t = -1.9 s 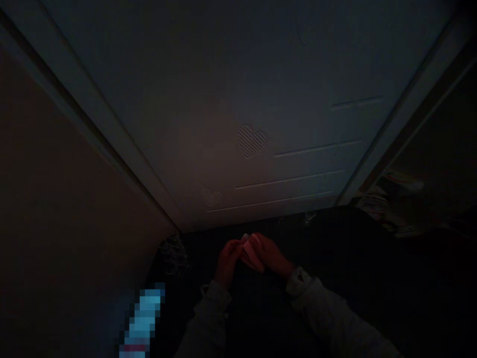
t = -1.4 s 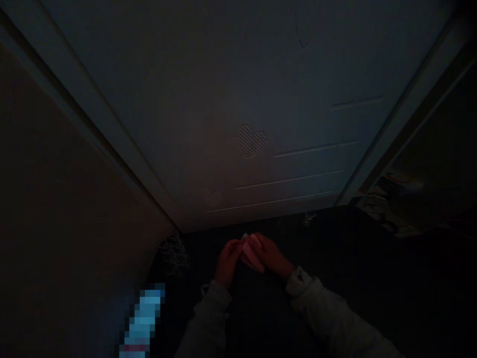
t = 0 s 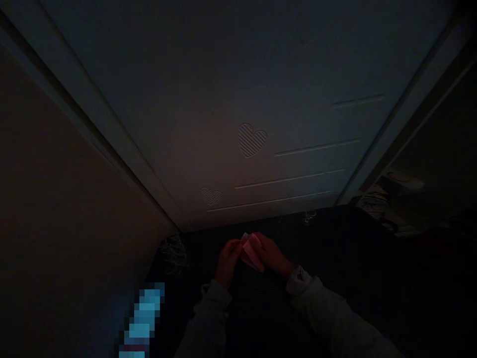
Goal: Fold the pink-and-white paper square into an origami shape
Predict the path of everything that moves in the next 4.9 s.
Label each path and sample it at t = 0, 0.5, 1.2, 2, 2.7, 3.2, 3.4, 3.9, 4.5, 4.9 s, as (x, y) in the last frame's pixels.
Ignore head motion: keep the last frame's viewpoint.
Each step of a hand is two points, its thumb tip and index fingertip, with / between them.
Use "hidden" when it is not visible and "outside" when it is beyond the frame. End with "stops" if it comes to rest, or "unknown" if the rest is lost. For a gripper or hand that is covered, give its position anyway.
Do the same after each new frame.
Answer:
right hand: (253, 240)/(249, 244) (252, 240)/(249, 243) (252, 239)/(251, 245) (246, 251)/(248, 247) (245, 255)/(246, 248) (245, 256)/(247, 248) (248, 247)/(247, 250) stops

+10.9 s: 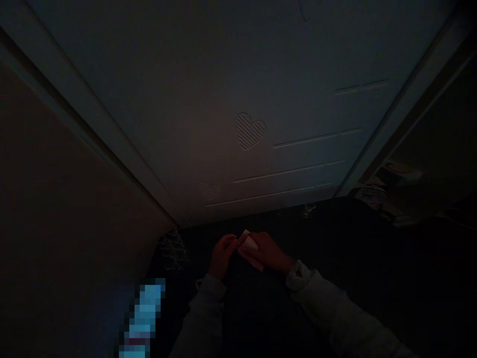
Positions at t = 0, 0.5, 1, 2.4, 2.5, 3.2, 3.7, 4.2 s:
right hand: (244, 247)/(245, 244) (246, 243)/(246, 244) (248, 240)/(246, 245) (242, 253)/(243, 243) (243, 251)/(244, 243) (249, 237)/(249, 245) (249, 236)/(248, 245) (244, 249)/(246, 241)

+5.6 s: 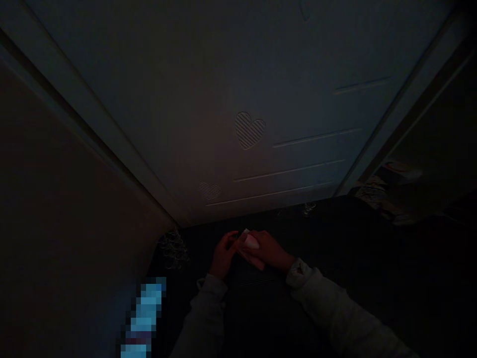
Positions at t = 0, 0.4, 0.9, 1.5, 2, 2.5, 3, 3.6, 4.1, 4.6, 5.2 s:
folded pink-and-white paper: (250, 248) (250, 247) (247, 241) (247, 239) (246, 238) (247, 240) (248, 244) stops
left hand: (240, 241)/(238, 234) (238, 240)/(239, 236) (231, 236)/(233, 233) (233, 236)/(234, 233) (234, 237)/(235, 234) (234, 237)/(235, 234) (236, 239)/(237, 233) (238, 241)/(238, 235) (239, 241)/(240, 236) (236, 239)/(235, 230) (236, 239)/(237, 236)
right hand: (244, 248)/(246, 241) (244, 246)/(244, 241) (243, 250)/(244, 237) (243, 248)/(245, 235) (242, 250)/(242, 238) (244, 247)/(240, 238) (244, 246)/(242, 239) (244, 244)/(244, 238) (249, 235)/(246, 241) (247, 238)/(246, 240) (245, 244)/(244, 239)

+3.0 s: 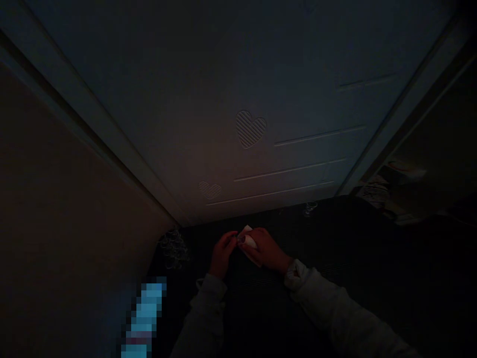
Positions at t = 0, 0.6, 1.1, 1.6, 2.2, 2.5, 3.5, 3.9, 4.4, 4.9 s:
right hand: (244, 246)/(242, 239) (244, 244)/(244, 238) (249, 235)/(246, 241) (247, 238)/(246, 240) (245, 244)/(244, 239) (248, 237)/(246, 240) (249, 234)/(246, 241) (244, 243)/(244, 241) (248, 236)/(247, 243) (247, 239)/(244, 244)

